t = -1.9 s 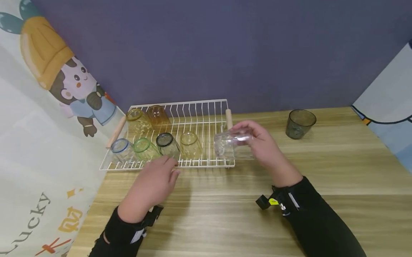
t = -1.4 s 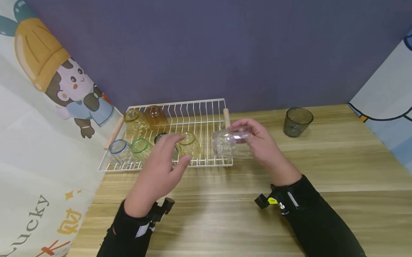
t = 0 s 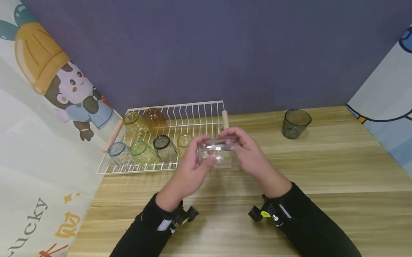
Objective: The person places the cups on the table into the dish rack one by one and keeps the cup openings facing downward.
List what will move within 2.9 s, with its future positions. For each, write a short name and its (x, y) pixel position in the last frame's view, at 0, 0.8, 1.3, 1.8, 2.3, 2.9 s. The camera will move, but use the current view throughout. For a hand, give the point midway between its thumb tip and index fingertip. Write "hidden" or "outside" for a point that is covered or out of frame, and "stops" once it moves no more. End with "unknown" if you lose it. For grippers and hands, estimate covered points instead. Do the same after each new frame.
clear glass cup: (218, 153) (185, 137) (186, 138) (194, 132) (195, 131) (183, 116)
left hand: (216, 145) (178, 133) (180, 133) (189, 127) (190, 126) (177, 109)
right hand: (225, 138) (236, 127) (226, 119) stops

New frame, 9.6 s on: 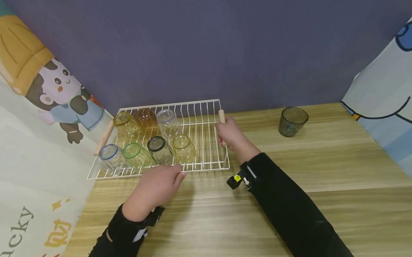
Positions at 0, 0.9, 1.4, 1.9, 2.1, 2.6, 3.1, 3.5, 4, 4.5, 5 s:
smoky gray glass cup: (292, 122) (292, 122) (292, 122) (292, 122) (292, 122) (292, 124) (290, 124) (289, 125) (280, 121) (260, 121) (252, 127)
right hand: (217, 122) (224, 124) (257, 111) (289, 97) (292, 101) (296, 108) unknown

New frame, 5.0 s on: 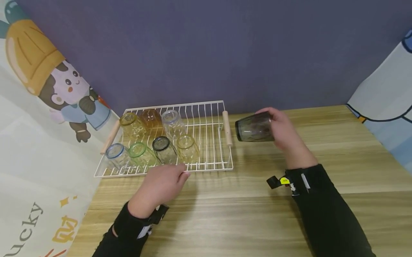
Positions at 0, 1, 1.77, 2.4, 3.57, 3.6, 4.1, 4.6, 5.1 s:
smoky gray glass cup: (255, 128) (242, 137) (240, 138) (232, 146) (217, 150) (216, 150) (214, 151) (200, 143) (199, 142)
left hand: (185, 179) (184, 179) (184, 168) (190, 151) (213, 145) (213, 145) (211, 146) (196, 139) (194, 138)
right hand: (260, 117) (248, 126) (245, 126) (238, 132) (231, 135) (231, 135) (230, 135) (249, 119) (235, 119)

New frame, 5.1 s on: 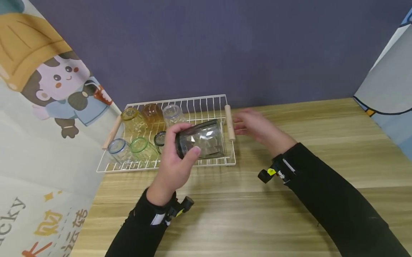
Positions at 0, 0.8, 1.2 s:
smoky gray glass cup: (200, 141) (169, 132) (151, 137)
left hand: (196, 136) (163, 128) (147, 132)
right hand: (238, 114) (224, 119) (221, 126)

